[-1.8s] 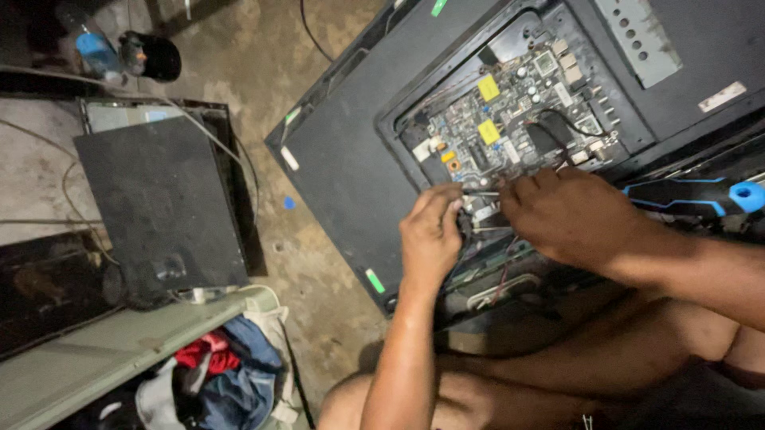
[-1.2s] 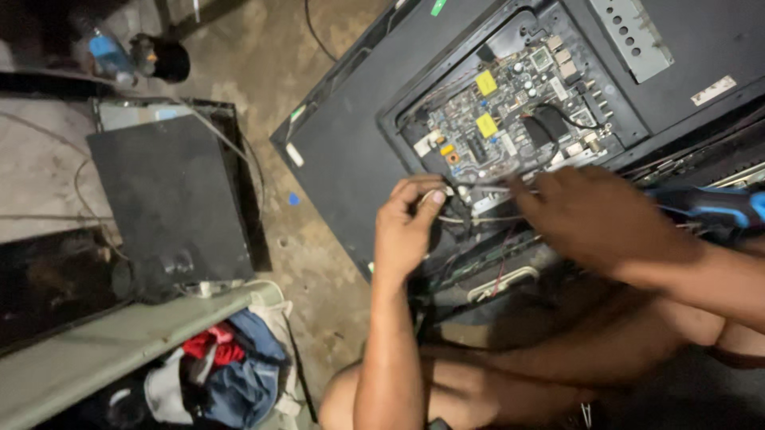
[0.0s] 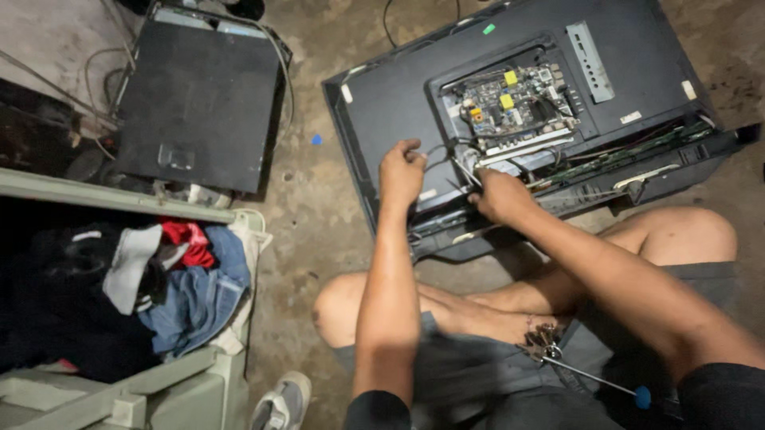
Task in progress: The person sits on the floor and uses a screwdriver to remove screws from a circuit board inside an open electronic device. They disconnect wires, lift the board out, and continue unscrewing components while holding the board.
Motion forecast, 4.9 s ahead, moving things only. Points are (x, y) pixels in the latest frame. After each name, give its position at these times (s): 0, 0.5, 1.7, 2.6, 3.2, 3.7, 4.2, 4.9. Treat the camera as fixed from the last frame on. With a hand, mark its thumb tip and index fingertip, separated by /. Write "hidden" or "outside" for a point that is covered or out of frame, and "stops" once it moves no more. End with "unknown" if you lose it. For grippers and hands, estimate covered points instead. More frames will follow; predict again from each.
circuit board with yellow transformers: (516, 103) (516, 103) (516, 103) (516, 103) (527, 98) (525, 94) (526, 81) (521, 73)
blue and black flathead screwdriver: (476, 182) (529, 221) (585, 168) (569, 171) (598, 170) (603, 127) (592, 117) (583, 104)
black power cord: (435, 150) (438, 152) (398, 134) (408, 135) (409, 154) stops
left hand: (423, 156)/(416, 143) (428, 157)/(422, 150) (375, 145)/(370, 148) (387, 145)/(381, 148) (481, 139)/(475, 143) (482, 130)/(475, 127) (475, 145)/(475, 122) (482, 141)/(474, 112)
right hand: (472, 198)/(481, 182) (529, 237)/(530, 227) (580, 122)/(574, 129) (578, 125)/(571, 131) (589, 129)/(588, 139) (585, 97)/(593, 107) (583, 90)/(591, 95) (578, 72)/(586, 81)

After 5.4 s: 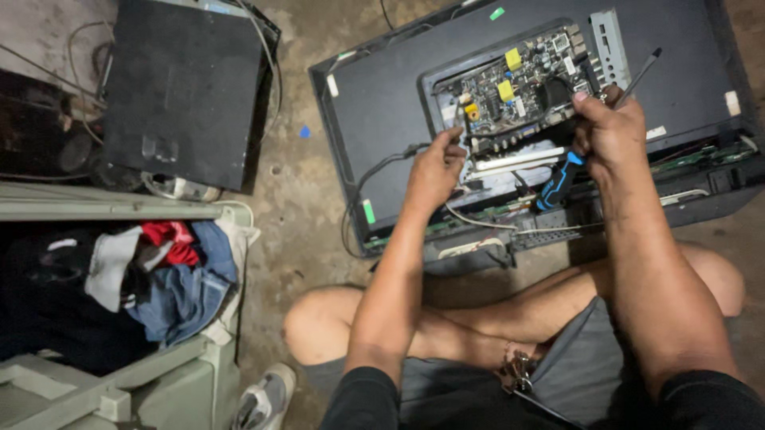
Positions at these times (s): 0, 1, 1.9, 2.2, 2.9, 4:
blue and black flathead screwdriver: (583, 148) (587, 148) (611, 149) (680, 171) (688, 412) (688, 412)
blue and black Phillips screwdriver: (563, 426) (563, 426) (563, 426) (563, 426) (614, 398) (453, 200)
left hand: (459, 161)/(458, 129) (464, 167)/(464, 141) (467, 178)/(470, 166) (502, 173)/(497, 154) (569, 360)/(575, 356) (467, 183)/(473, 173)
right hand: (579, 97)/(598, 104) (585, 96)/(596, 105) (603, 100)/(604, 109) (700, 100)/(691, 96) outside (473, 191)/(475, 161)

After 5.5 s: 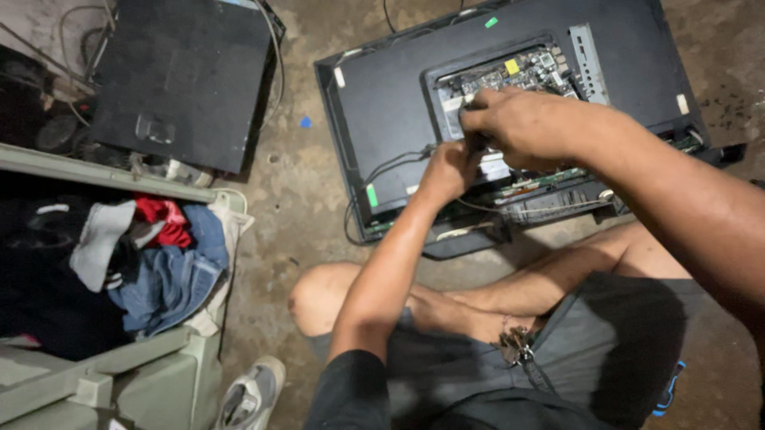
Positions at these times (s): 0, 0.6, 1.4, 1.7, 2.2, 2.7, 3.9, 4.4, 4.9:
blue and black Phillips screwdriver: (473, 125) (472, 125) (484, 130) (567, 169) (598, 391) (622, 399) stops
long silver metal port bracket: (494, 161) (494, 161) (494, 161) (494, 161) (522, 146) (580, 279) (536, 226) (567, 205) (621, 147)
left hand: (482, 149)/(480, 148) (478, 152)/(476, 146) (473, 162)/(476, 144) (466, 163)/(461, 151) (466, 151)/(459, 146) (517, 218)/(516, 205) (503, 158)/(497, 153) (579, 219)/(584, 194) (557, 174)/(552, 163)
right hand: (491, 146)/(466, 122) (471, 141)/(480, 99) (484, 148)/(488, 108) (588, 184)/(608, 156) (687, 381)/(703, 369) (630, 244)/(632, 234) (507, 171)/(511, 164) (571, 207)/(556, 212) (637, 219)/(598, 214)

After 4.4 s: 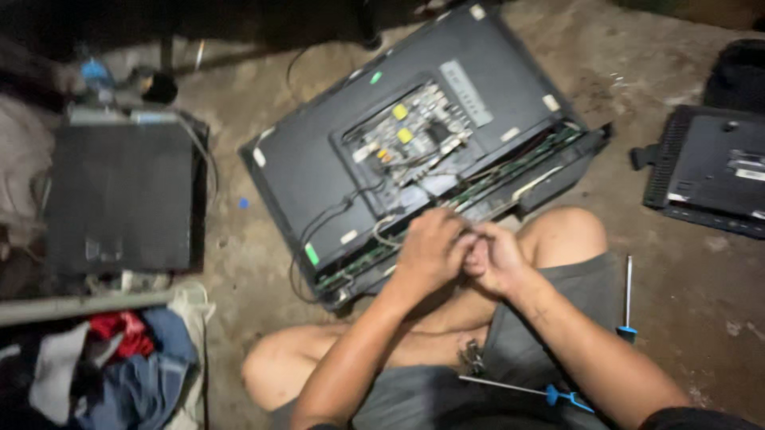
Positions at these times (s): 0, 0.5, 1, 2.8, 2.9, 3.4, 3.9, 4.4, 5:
circuit board with yellow transformers: (416, 133) (416, 133) (416, 133) (416, 133) (416, 133) (400, 149) (408, 163) (427, 174) (415, 167)
long silver metal port bracket: (469, 229) (508, 175) (654, 100) (618, 140) stops
black power cord: (331, 209) (331, 209) (331, 209) (331, 209) (331, 209) (327, 208) (290, 243) (261, 271) (291, 216)
left hand: (470, 243)/(465, 221) (421, 219)/(414, 213) (467, 262)/(470, 236) (364, 114)/(341, 111) (362, 124)/(338, 117) (327, 210)/(312, 198) (358, 214)/(345, 202) (356, 224)/(349, 224) (379, 135)/(385, 111)
right hand: (476, 228)/(464, 237) (511, 231)/(487, 233) (624, 117)/(645, 126) unknown

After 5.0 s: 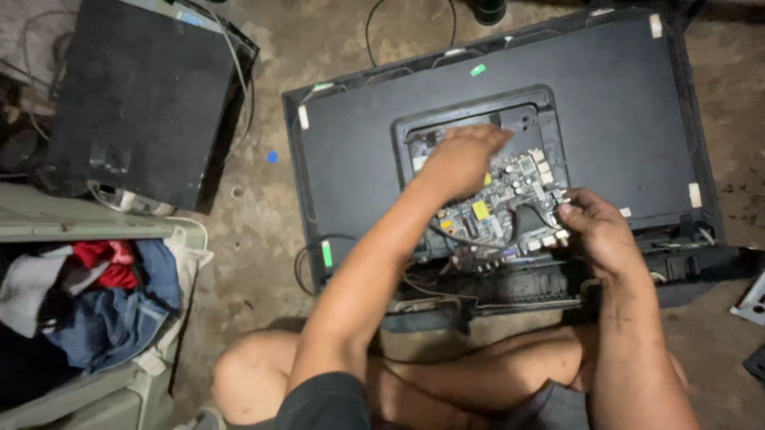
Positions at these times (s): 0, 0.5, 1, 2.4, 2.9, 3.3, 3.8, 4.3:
circuit board with yellow transformers: (502, 209) (507, 210) (507, 207) (516, 213) (516, 217) (509, 218) stops
left hand: (479, 159)/(501, 132) (461, 144)/(467, 137) (440, 118)/(440, 105) (531, 156)/(524, 156) (521, 166)/(521, 162) (513, 175)/(522, 161) (516, 170)/(519, 159) (461, 74)/(465, 74)

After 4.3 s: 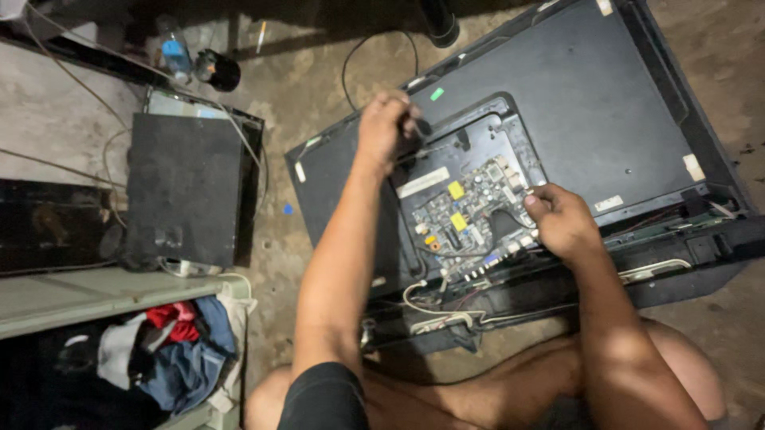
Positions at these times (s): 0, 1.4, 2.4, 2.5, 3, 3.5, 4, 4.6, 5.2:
left hand: (404, 104)/(408, 102) (461, 170)/(466, 159) (454, 188)/(470, 168) (452, 188)/(469, 165) (457, 183)/(471, 160) (458, 184)/(469, 161) (463, 177)/(469, 162) (466, 183)/(467, 159) (472, 171)/(466, 165)
right hand: (528, 200)/(529, 200) (525, 196)/(524, 198) (518, 193)/(523, 186) (516, 194)/(520, 186) (518, 196)/(521, 186) (519, 196)/(525, 185) (523, 197)/(528, 187) (536, 195)/(542, 184) outside

